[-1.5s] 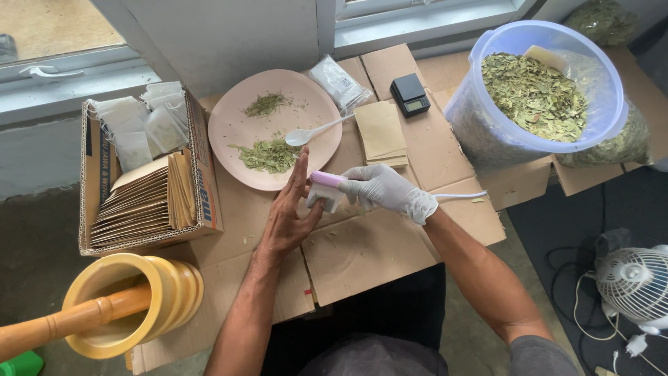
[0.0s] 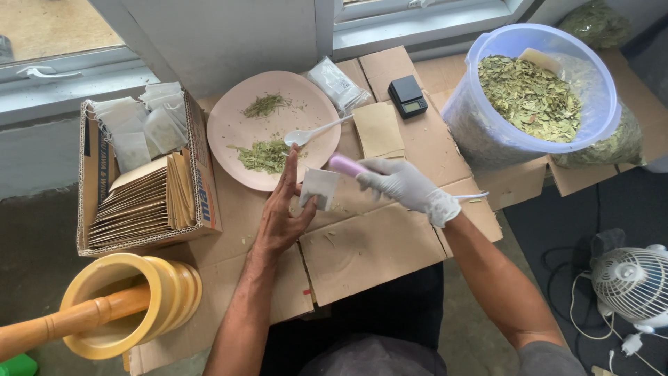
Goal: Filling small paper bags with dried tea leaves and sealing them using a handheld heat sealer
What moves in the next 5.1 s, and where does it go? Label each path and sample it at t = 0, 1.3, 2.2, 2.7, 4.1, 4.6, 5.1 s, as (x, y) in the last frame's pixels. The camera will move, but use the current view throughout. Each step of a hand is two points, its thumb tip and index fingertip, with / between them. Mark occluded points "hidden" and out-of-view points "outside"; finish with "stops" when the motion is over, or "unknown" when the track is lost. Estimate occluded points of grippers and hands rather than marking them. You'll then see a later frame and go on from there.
pink handheld heat sealer: (363, 172) (440, 159) stops
white filled tea bag: (318, 189) (313, 187) (313, 187) (313, 188) (345, 189) (341, 194) (344, 182)
brown paper pouch: (378, 128) (378, 128) (378, 128) (379, 141) (334, 202) (329, 215) (326, 210)
left hand: (315, 200)/(295, 152) (309, 198)/(287, 151) (310, 198)/(288, 153) (310, 198)/(288, 152) (339, 202)/(324, 143) (336, 206)/(326, 149) (330, 206)/(302, 146)
right hand: (354, 178)/(354, 167) (418, 160)/(446, 136) (397, 169)/(393, 135) (391, 176)/(385, 152) (355, 176)/(351, 168) (353, 159)/(345, 154) (348, 172)/(351, 161)

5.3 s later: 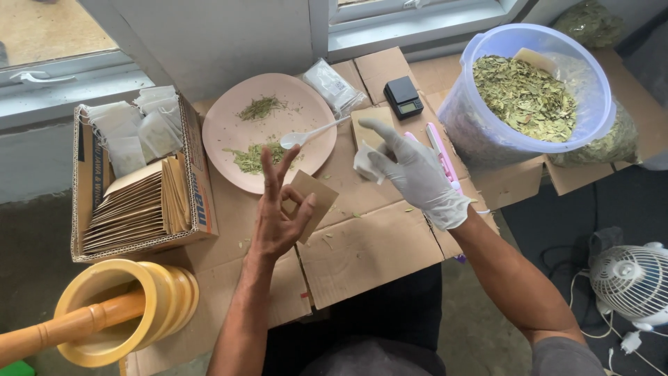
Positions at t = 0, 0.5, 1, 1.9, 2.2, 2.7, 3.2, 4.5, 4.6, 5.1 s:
white filled tea bag: (368, 164) (350, 196) (351, 212) (359, 213) (357, 210) (366, 225) hidden (355, 188) (351, 185) (350, 177)
brown paper pouch: (310, 206) (319, 206) (323, 203) (334, 204) (335, 209) (341, 216) (344, 223) (331, 209) stops
left hand: (308, 197)/(258, 148) (308, 191)/(266, 140) (337, 210)/(329, 171) (348, 222)/(336, 193) (341, 228)/(321, 167) (342, 237)/(342, 176) (348, 239)/(356, 187) (345, 221)/(328, 176) (345, 222)/(326, 176) (348, 220)/(323, 173)
right hand: (369, 159)/(363, 129) (340, 189)/(333, 182) (329, 205)/(330, 201) (339, 196)/(350, 201) (337, 207)/(336, 205) (343, 223)/(344, 209) (353, 226)/(356, 212) (355, 182)/(352, 168) (352, 181)/(350, 165) (335, 200)/(353, 130)

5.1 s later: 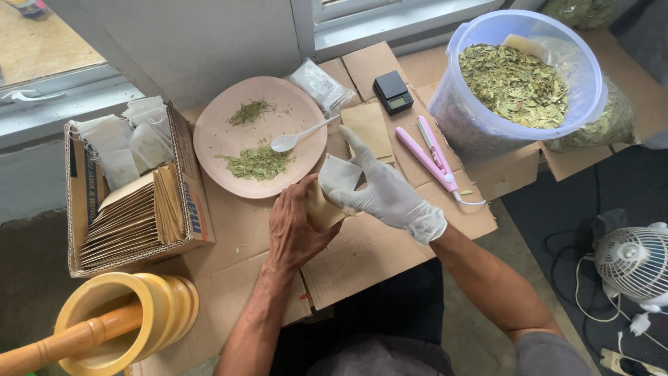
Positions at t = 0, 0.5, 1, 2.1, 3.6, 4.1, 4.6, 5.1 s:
white filled tea bag: (339, 178) (333, 171) (331, 172) (328, 183) (316, 195) hidden hidden hidden
brown paper pouch: (324, 209) (320, 206) (317, 204) (313, 203) (307, 202) (310, 201) (318, 186) (324, 200)
left hand: (342, 220)/(313, 175) (338, 218)/(306, 172) (336, 216)/(302, 171) (327, 205)/(295, 174) (325, 206)/(297, 175) (335, 209)/(306, 179) (285, 192)/(287, 179) (287, 202)/(302, 188)
right hand: (326, 201)/(340, 130) (325, 191)/(333, 126) (323, 189)/(328, 133) (320, 195)/(324, 155) (311, 215)/(305, 204) (306, 221)/(300, 207) (322, 195)/(315, 179) (323, 226)/(313, 167)

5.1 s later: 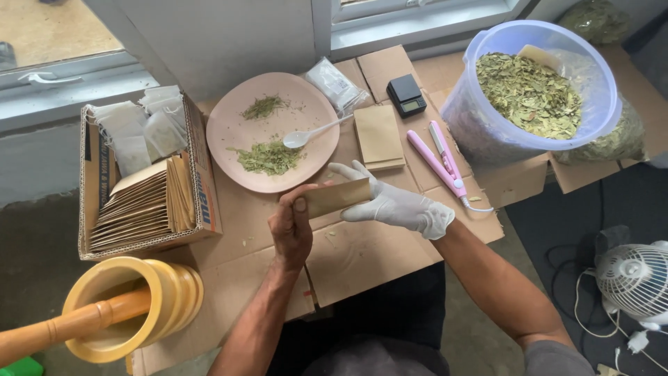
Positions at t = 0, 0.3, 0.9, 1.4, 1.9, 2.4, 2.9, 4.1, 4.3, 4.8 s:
brown paper pouch: (336, 197) (331, 195) (333, 199) (330, 197) (315, 186) (338, 221) (337, 220) (332, 218) (333, 212) (331, 191)
left hand: (299, 197)/(315, 184) (322, 196)/(315, 182) (332, 201)/(322, 175) (319, 196)/(333, 190) (297, 183)/(316, 184) (339, 216)/(331, 223) (331, 190)/(331, 194) (311, 189)/(315, 189) (322, 191)/(324, 181) (322, 193)/(324, 187)
right hand: (334, 223)/(327, 164) (333, 213)/(323, 176) (338, 221)/(325, 176) (342, 211)/(330, 189) (332, 184)/(342, 153) (336, 205)/(335, 188) (336, 199)/(341, 191) (337, 193)/(339, 191) (342, 186)/(345, 184) (416, 159)/(447, 124)

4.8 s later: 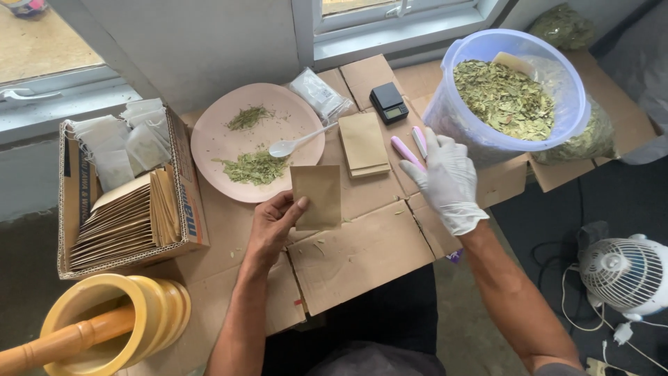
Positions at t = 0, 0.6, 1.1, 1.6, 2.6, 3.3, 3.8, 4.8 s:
pink handheld heat sealer: (422, 162) (428, 158) (372, 195) (360, 200) (359, 198) (350, 192) (348, 193) (341, 191)
brown paper pouch: (316, 197) (321, 200) (332, 211) (331, 214) (329, 213) (317, 208) stops
left hand: (307, 199)/(310, 193) (310, 200)/(316, 196) (325, 211)/(328, 215) (329, 212)/(333, 215) (320, 213)/(325, 213) (300, 197)/(307, 193) stops
right hand: (399, 163)/(427, 128) (419, 173)/(432, 145) (361, 221)/(361, 178) (354, 216)/(356, 194) (352, 209)/(352, 197) (343, 201)/(342, 190) (342, 202)/(341, 191) (337, 201)/(339, 191)

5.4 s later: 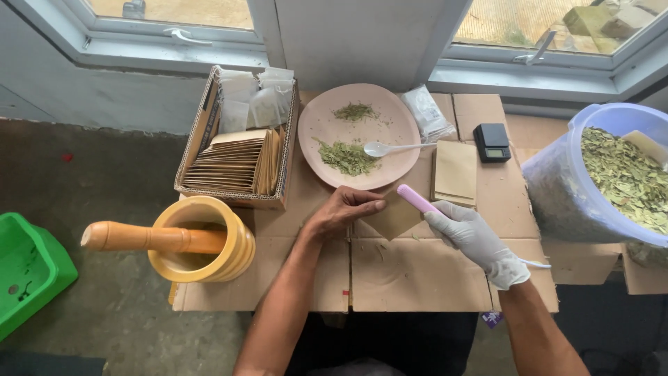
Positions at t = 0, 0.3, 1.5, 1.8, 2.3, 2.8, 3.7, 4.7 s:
right hand: (426, 214)/(423, 217) (425, 214)/(428, 235) (421, 199)/(430, 227) (421, 211)/(426, 201) (422, 210)/(426, 202) (420, 210)/(421, 206) stops

